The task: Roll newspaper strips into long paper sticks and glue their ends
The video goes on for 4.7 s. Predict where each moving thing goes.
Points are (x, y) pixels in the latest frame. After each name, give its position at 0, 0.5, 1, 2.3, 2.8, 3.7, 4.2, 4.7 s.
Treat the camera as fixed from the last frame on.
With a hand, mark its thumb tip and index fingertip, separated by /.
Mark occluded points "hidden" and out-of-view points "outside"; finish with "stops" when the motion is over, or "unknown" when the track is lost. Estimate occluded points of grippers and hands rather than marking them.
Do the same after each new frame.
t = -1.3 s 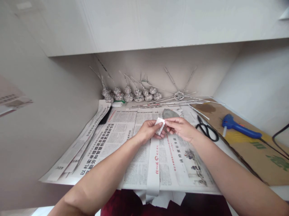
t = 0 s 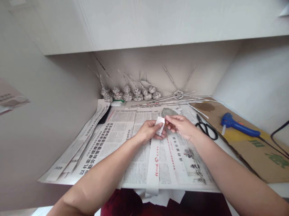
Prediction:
right hand: (165, 117)/(165, 122) (164, 121)/(164, 124) (163, 121)/(164, 123) (164, 121)/(161, 123) (164, 120)/(163, 123) (171, 117)/(168, 117) (170, 118)/(169, 119) (168, 117)/(165, 120)

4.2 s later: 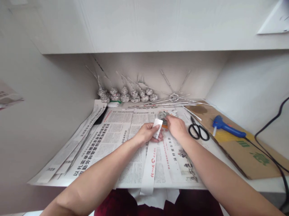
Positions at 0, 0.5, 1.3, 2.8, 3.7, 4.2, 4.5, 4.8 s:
right hand: (166, 119)/(165, 121) (163, 118)/(161, 121) (161, 121)/(160, 123) (161, 122)/(159, 123) (159, 121)/(160, 124) (159, 119)/(164, 125) (162, 122)/(160, 122) (161, 123)/(159, 124)

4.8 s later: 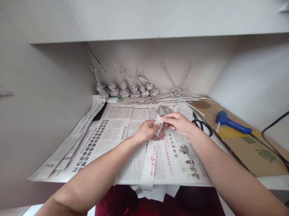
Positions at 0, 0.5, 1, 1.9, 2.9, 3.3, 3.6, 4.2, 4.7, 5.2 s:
left hand: (165, 123)/(164, 128) (165, 124)/(164, 127) (165, 129)/(164, 128) (164, 121)/(164, 126) (166, 125)/(167, 129) (167, 125)/(167, 131) (166, 125)/(168, 130) (167, 126)/(169, 131) (165, 124)/(169, 128) (164, 124)/(169, 128)
right hand: (161, 119)/(160, 120) (160, 118)/(162, 120) (159, 117)/(162, 120) (160, 118)/(158, 122) (158, 119)/(157, 121) (158, 119)/(160, 123) (160, 119)/(158, 121) (160, 116)/(161, 120) (168, 115)/(167, 116) (164, 114)/(165, 115)

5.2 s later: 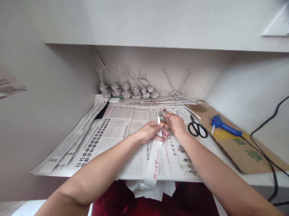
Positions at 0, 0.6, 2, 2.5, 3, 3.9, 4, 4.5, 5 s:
newspaper strip with red lettering: (157, 146) (157, 145) (159, 142) (160, 140) (162, 139) stops
left hand: (165, 124)/(169, 128) (167, 125)/(169, 130) (170, 129)/(170, 134) (171, 130)/(170, 136) stops
right hand: (164, 116)/(165, 116) (160, 121)/(157, 122) (161, 119)/(162, 122) stops

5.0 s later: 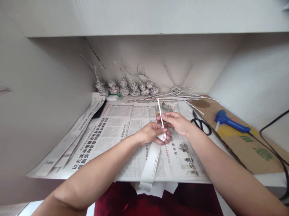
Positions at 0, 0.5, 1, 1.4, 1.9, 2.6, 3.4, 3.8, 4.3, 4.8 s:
left hand: (170, 130)/(171, 135) (170, 130)/(171, 136) (170, 131)/(171, 135) (171, 132)/(171, 136) (171, 131)/(171, 136) (171, 132)/(171, 136) (168, 126)/(168, 130) (170, 130)/(171, 135) (171, 130)/(170, 135) (166, 124)/(170, 127)
right hand: (161, 117)/(160, 120) (161, 118)/(161, 119) (161, 118)/(159, 120) (161, 118)/(161, 119) (161, 117)/(159, 119) (162, 117)/(161, 119) (161, 115)/(154, 118) (160, 118)/(158, 121) (162, 113)/(163, 118) (167, 114)/(165, 115)

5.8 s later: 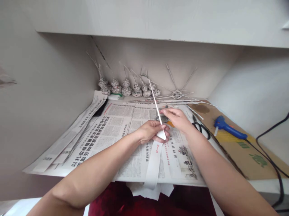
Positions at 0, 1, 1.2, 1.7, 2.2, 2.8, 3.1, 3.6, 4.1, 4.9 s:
left hand: (168, 125)/(169, 129) (171, 133)/(170, 136) (171, 132)/(170, 135) (173, 132)/(171, 136) (174, 135)/(171, 138) (172, 135)/(171, 137) stops
right hand: (164, 110)/(160, 112) (159, 118)/(160, 121) (159, 117)/(158, 120) (160, 115)/(162, 119) (162, 114)/(160, 117) (162, 114)/(160, 117) (163, 113)/(161, 116) stops

